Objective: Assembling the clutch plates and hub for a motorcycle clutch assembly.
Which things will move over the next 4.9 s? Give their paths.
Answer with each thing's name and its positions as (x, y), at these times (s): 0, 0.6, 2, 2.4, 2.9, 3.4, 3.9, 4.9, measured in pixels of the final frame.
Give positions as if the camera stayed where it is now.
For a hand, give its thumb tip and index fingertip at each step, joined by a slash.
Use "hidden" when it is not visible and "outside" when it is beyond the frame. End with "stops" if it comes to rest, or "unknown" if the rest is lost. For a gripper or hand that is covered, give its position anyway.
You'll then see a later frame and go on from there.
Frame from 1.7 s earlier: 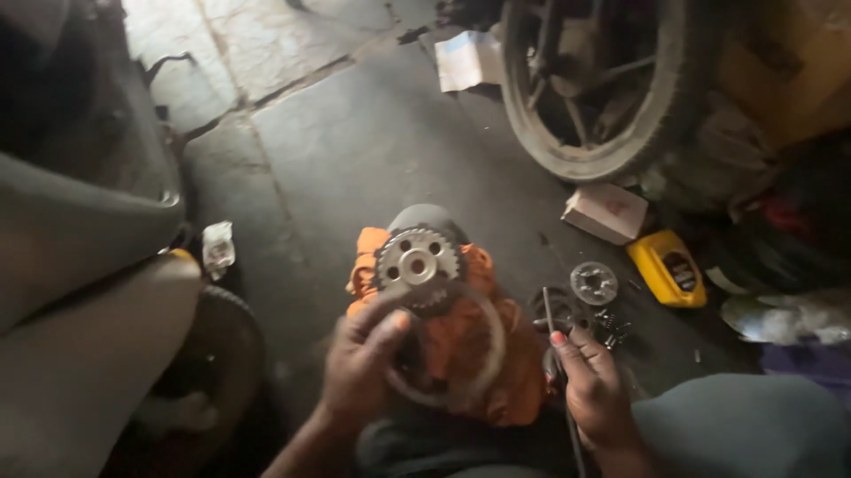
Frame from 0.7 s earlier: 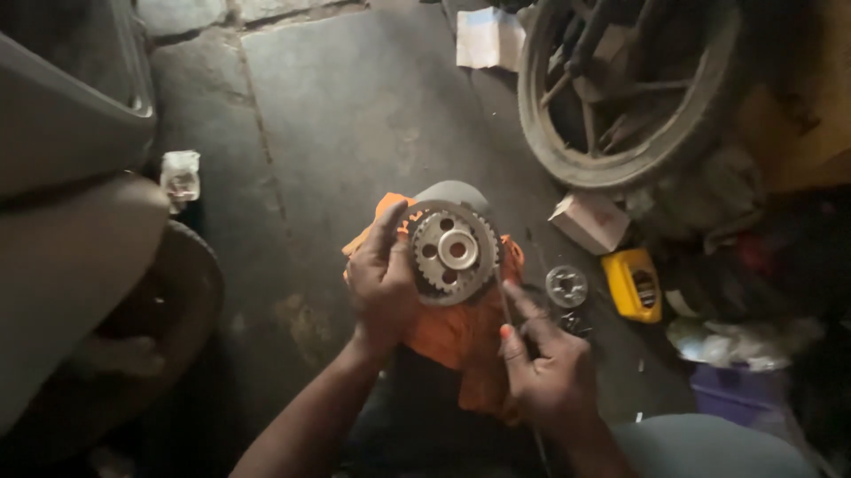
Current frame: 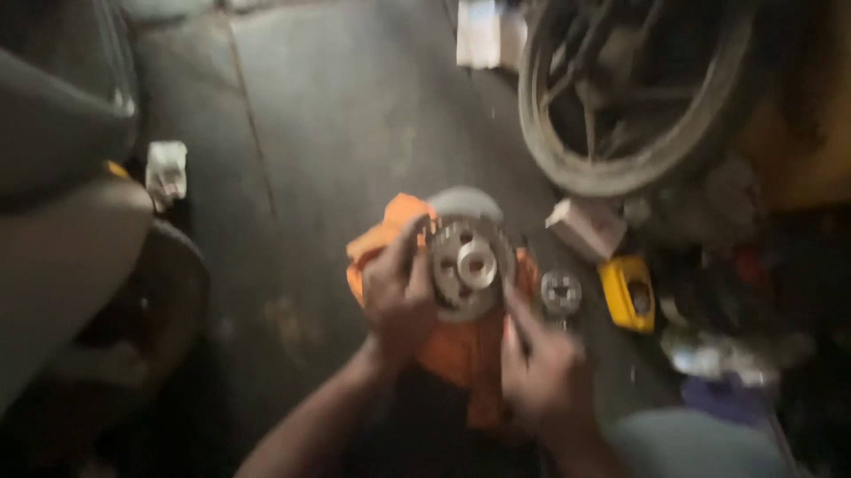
thin metal file: (519, 332) (519, 316) (515, 315) (519, 310) (517, 307) (521, 317) (514, 287) (522, 301)
left hand: (418, 239)/(423, 210) (423, 229)/(440, 196) (446, 230)/(474, 211) (448, 227)/(486, 214) (457, 222)/(452, 219) (460, 224)/(469, 218) (462, 230)/(481, 223) (439, 236)/(453, 214)
right hand: (508, 324)/(509, 280) (510, 316)/(510, 272) (509, 316)/(504, 270) (514, 311)/(509, 266) (509, 314)/(511, 265) (514, 308)/(510, 263) (509, 297)/(505, 252) (511, 299)/(503, 255)

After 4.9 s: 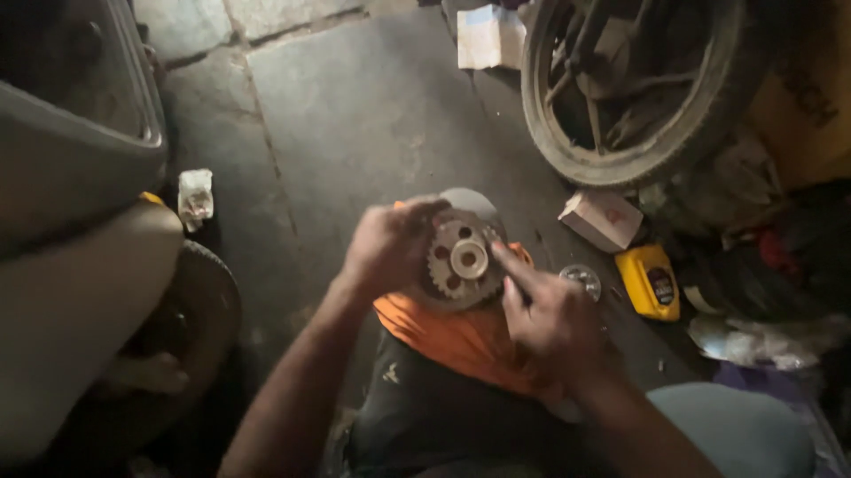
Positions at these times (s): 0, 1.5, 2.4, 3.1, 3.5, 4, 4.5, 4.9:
steel clutch plate ring: (453, 259) (432, 288) (483, 326) (467, 249) stops
thin metal file: (512, 279) (524, 298) (446, 425) stops
left hand: (432, 226)/(444, 203) (408, 245)/(420, 228) (444, 345)/(456, 343) (419, 265)/(416, 234) (419, 261)/(416, 233) stops
right hand: (506, 280)/(495, 238) (537, 337)/(518, 320) (554, 345)/(518, 324) (473, 320)/(522, 215) (469, 313)/(517, 215) stops

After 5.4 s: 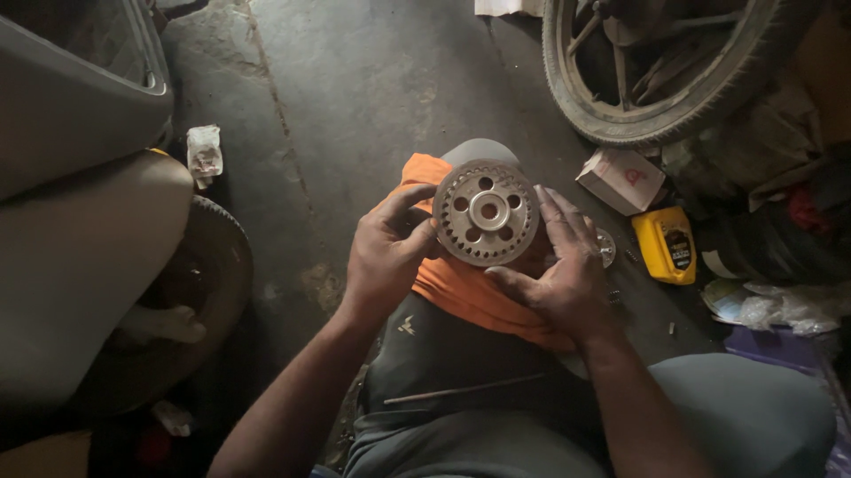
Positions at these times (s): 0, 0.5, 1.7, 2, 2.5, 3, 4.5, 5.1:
left hand: (434, 221)/(437, 190) (439, 225)/(442, 192) (443, 229)/(442, 192) (445, 228)/(441, 190) (450, 231)/(442, 189) (452, 231)/(442, 187) (444, 230)/(432, 184) (444, 230)/(438, 187)
right hand: (485, 276)/(543, 188) (490, 274)/(543, 189) (499, 272)/(539, 178) stops

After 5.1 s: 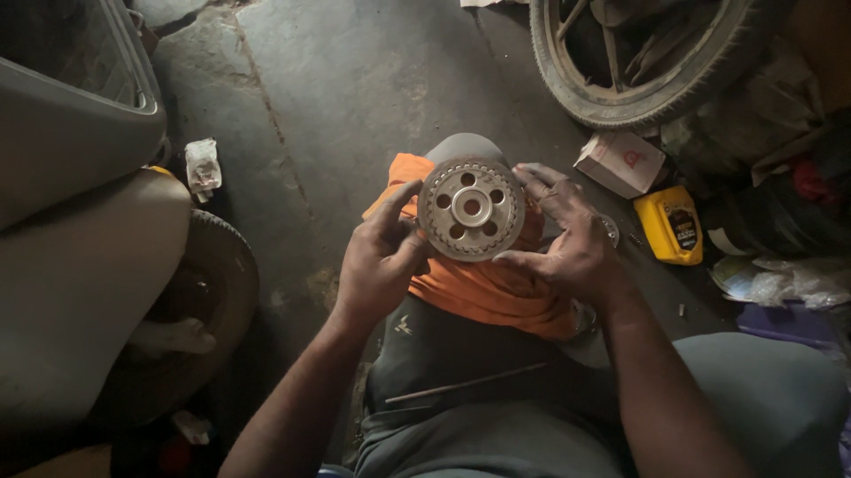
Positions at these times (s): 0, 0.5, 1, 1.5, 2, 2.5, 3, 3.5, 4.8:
left hand: (428, 228)/(421, 186) (428, 228)/(418, 185) (378, 231)/(348, 202) (457, 238)/(460, 162) (431, 263)/(392, 153) (439, 265)/(432, 169) stops
right hand: (493, 267)/(518, 169) (492, 266)/(518, 169) (520, 282)/(561, 173) (496, 275)/(536, 150) (503, 288)/(585, 160) (482, 270)/(519, 183) stops

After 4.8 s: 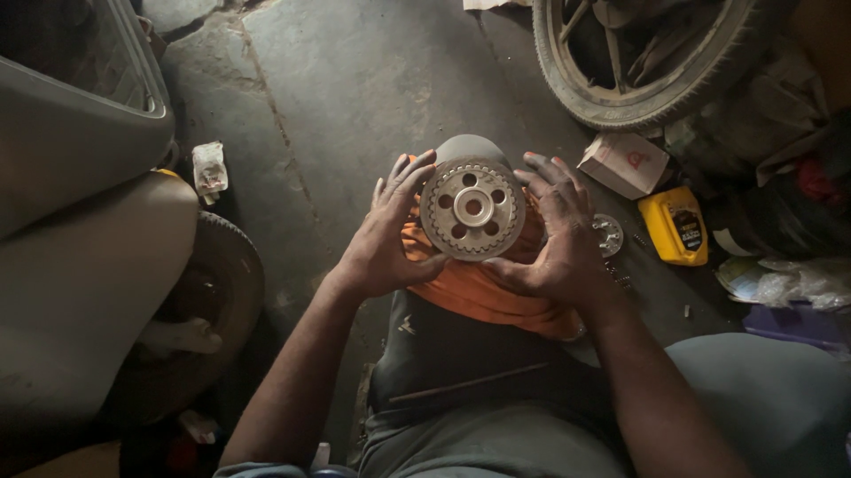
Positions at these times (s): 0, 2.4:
steel clutch plate ring: (473, 210) (431, 220)
toothed silver clutch hub: (473, 207) (427, 224)
left hand: (445, 261)/(431, 163) (476, 343)/(484, 303)
right hand: (485, 266)/(521, 175) (561, 249)/(565, 252)

